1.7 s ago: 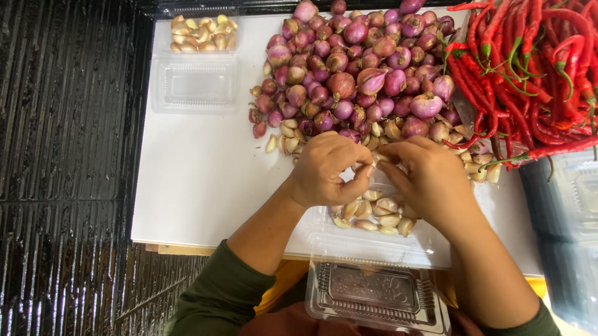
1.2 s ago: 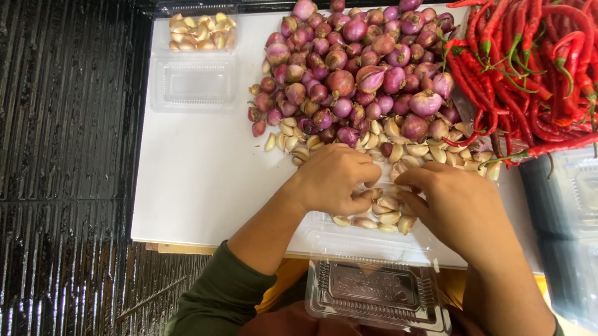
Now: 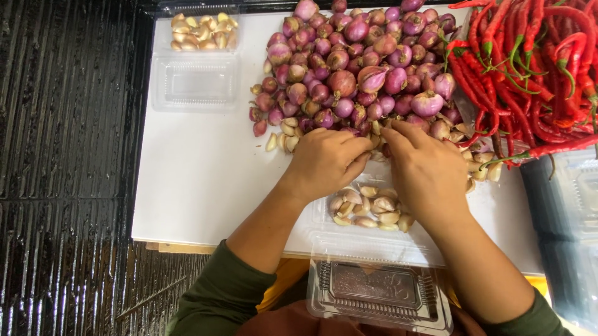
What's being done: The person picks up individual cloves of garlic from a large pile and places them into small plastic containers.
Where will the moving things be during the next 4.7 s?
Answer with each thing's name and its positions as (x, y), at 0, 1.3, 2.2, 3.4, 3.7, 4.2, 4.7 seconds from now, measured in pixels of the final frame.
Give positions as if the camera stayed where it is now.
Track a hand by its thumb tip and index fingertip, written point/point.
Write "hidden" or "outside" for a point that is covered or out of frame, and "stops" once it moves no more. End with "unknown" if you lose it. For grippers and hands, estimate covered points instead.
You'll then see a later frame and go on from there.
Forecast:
left hand: (366, 154)/(368, 150) (360, 163)/(353, 171) (350, 160)/(353, 168) (360, 170)/(359, 164) (351, 179)/(348, 171) (342, 192)/(336, 177) (332, 198)/(338, 197)
right hand: (392, 148)/(383, 134) (394, 164)/(397, 152) (387, 172)/(382, 165) (366, 196)/(362, 182) (361, 199)/(365, 192) (382, 187)/(380, 183) (358, 203)/(368, 198)

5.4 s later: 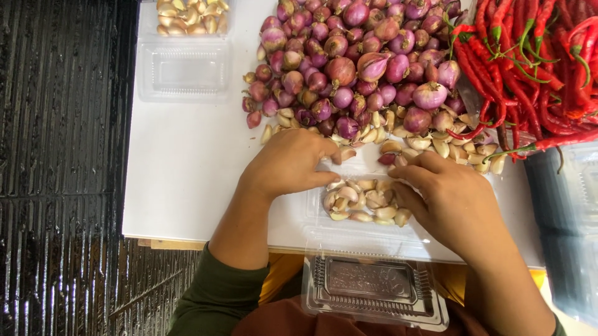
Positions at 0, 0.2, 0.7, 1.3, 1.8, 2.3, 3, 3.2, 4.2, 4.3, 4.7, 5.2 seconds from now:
clear plastic clamshell container with garlic: (368, 238) (368, 238) (368, 238) (368, 238) (368, 238) (368, 238) (368, 238) (368, 238) (363, 235) (358, 231) (354, 231) (353, 229)
left hand: (335, 177)/(338, 164) (337, 180)/(334, 170) (338, 186)/(331, 169) (336, 186)/(331, 170) (335, 186)/(328, 173) (334, 183)/(329, 172) (335, 185)/(329, 172) (337, 182)/(329, 174) (309, 206)/(299, 199) (303, 202)/(296, 184) (297, 218)/(291, 159) (281, 242)/(300, 232)
right hand: (396, 189)/(393, 176) (397, 199)/(399, 190) (382, 223)/(384, 216) (411, 168)/(412, 161) (398, 161)/(415, 163) (404, 218)/(392, 204) (402, 207)/(383, 191) (419, 190)/(406, 179) (417, 206)/(419, 197) (419, 203)/(416, 175) (419, 208)/(413, 162) (419, 227)/(404, 190)

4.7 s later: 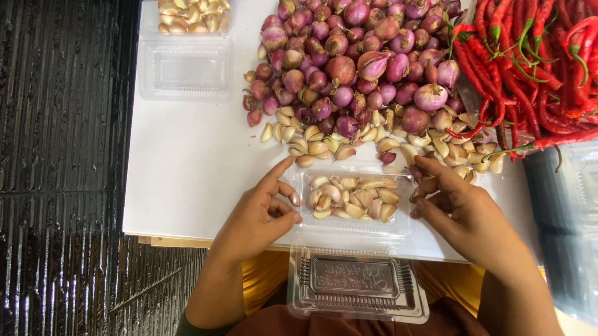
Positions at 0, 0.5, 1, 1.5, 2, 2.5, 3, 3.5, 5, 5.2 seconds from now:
clear plastic clamshell container with garlic: (355, 231) (353, 229) (351, 202) (348, 197) (273, 127) (271, 73) (209, 33) outside outside outside
clear plastic clamshell container with garlic: (189, 41) (189, 41) (189, 41) (189, 41) (189, 41) (189, 41) outside hidden (181, 35) (181, 35)
left hand: (298, 217)/(293, 158) (281, 240)/(300, 230) (294, 215)/(287, 207) (291, 213)/(282, 160) (215, 148)/(210, 108) (143, 86)/(171, 87) (83, 59)/(133, 29) (128, 51)/(145, 20) (242, 71)/(236, 49) (341, 138)/(343, 103)
right hand: (420, 208)/(414, 161) (420, 226)/(404, 189) (429, 206)/(416, 191) (410, 208)/(421, 144) (334, 133)/(333, 104) (313, 66)/(330, 43) (244, 27)/(258, 7) outside (281, 85)/(265, 71) (343, 132)/(341, 119)

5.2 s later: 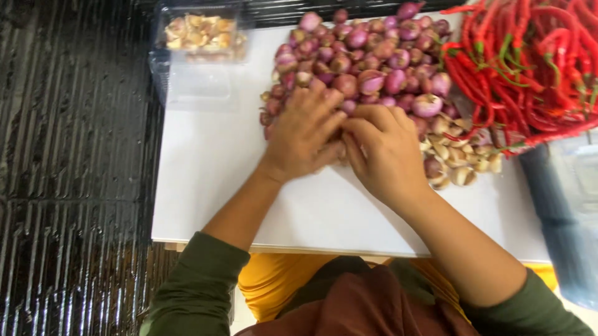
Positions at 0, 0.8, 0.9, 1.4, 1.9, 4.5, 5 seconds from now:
empty clear plastic clamshell container: hidden outside outside outside outside outside (580, 199)
left hand: (345, 142)/(345, 111) (560, 196)/(586, 187) (564, 193)/(586, 193) (582, 183)/outside outside outside outside
right hand: (346, 136)/(344, 124) (570, 223)/(587, 219) (585, 223)/(589, 224) (590, 227)/outside outside unknown

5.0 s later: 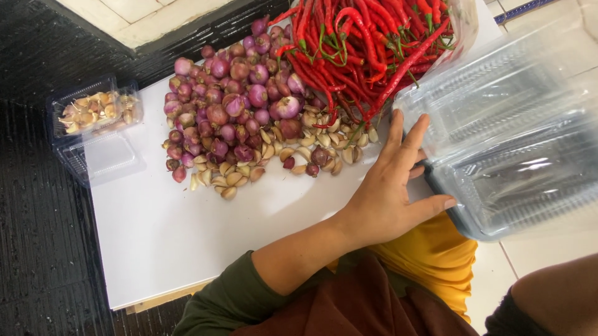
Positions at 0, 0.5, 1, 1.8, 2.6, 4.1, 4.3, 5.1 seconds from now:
empty clear plastic clamshell container: (400, 149) (318, 166) (254, 180) (256, 219) (284, 211) (274, 227) (298, 249) (287, 222)
left hand: (451, 207)/(422, 117) (286, 162)/(292, 85) (210, 166)/(234, 129) (236, 186)/(248, 150) (227, 192)/(223, 190) (247, 217)/(260, 203) (252, 222)/(265, 211) (260, 214)/(263, 208)

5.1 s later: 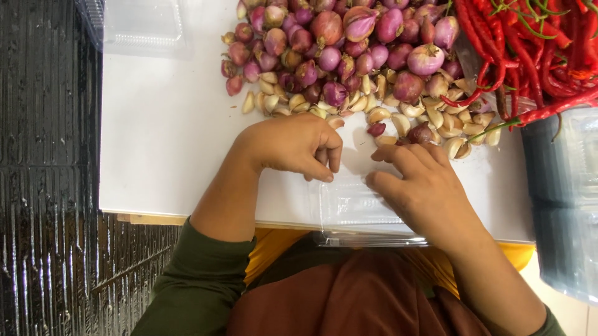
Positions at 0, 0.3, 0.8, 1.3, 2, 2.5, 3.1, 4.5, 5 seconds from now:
large pale purple shallot: (425, 59) (425, 59) (425, 59) (425, 59) (422, 59) (418, 70) (414, 81) (423, 18) outside
round reddish shallot: (408, 87) (408, 87) (408, 87) (408, 87) (408, 87) (398, 100) (393, 104) (409, 38) hidden
left hand: (327, 180)/(332, 173) (324, 172)/(332, 161) (362, 173)/(355, 148) (378, 146)/(381, 136) (395, 138)/(393, 132) (369, 138)/(374, 136) (372, 197)/(365, 168) (355, 172)/(359, 156) (354, 171)/(359, 154)
right hand: (377, 187)/(374, 180) (386, 183)/(400, 178) (387, 155)/(399, 152) (402, 111)/(397, 99) (418, 90)/(423, 45) (393, 108)/(395, 72) (383, 115)/(386, 96) (422, 46)/(409, 18) (425, 43)/(422, 20)

